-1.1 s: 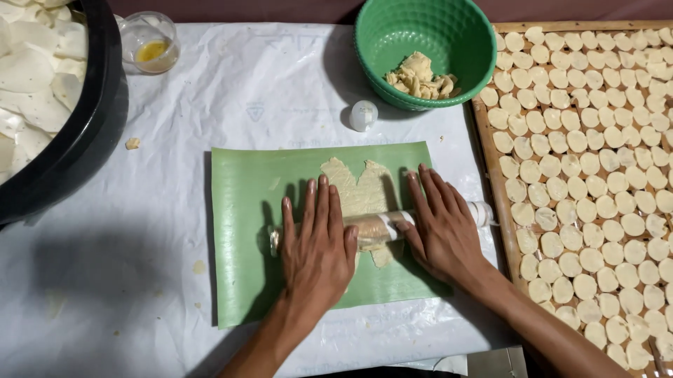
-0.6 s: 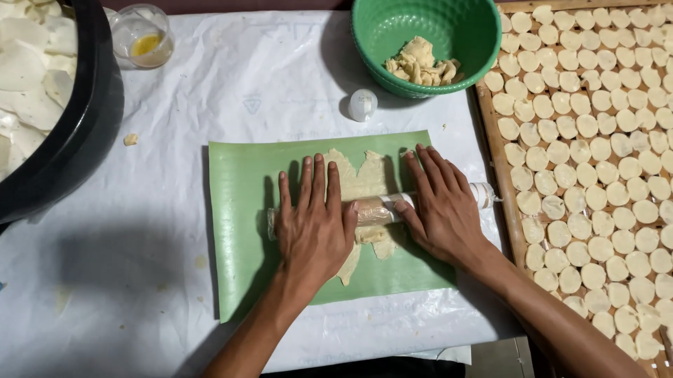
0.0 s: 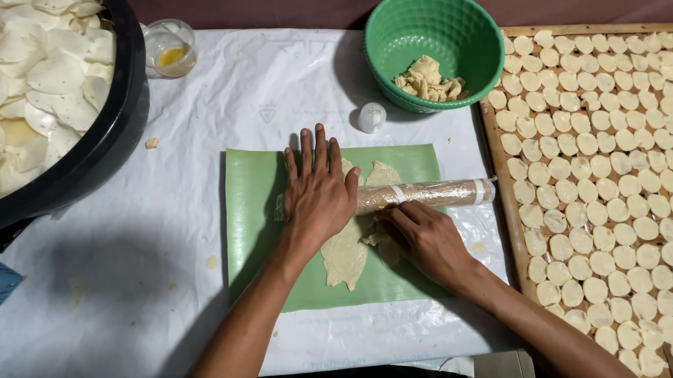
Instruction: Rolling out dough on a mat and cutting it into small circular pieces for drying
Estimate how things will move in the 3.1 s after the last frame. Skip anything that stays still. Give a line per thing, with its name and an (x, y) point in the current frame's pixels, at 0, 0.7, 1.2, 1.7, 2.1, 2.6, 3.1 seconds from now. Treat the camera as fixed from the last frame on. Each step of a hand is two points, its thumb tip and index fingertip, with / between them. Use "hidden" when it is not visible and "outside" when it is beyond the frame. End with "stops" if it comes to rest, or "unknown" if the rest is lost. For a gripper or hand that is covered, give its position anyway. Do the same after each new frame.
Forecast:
plastic-wrapped wooden rolling pin: (386, 198) (385, 200) (385, 202) (378, 200) (376, 213) (378, 227) (385, 244)
left hand: (358, 170)/(332, 144) (357, 170)/(331, 144) (355, 178)/(332, 147) (352, 194)/(344, 160) (353, 220)/(339, 185) (356, 244)/(333, 203) (368, 254)/(337, 224)
right hand: (390, 227)/(394, 229) (383, 236)/(385, 234) (392, 252)/(389, 229) (417, 170)/(435, 132) (412, 200)/(430, 159) (420, 229)/(439, 181) (406, 230)/(423, 220)

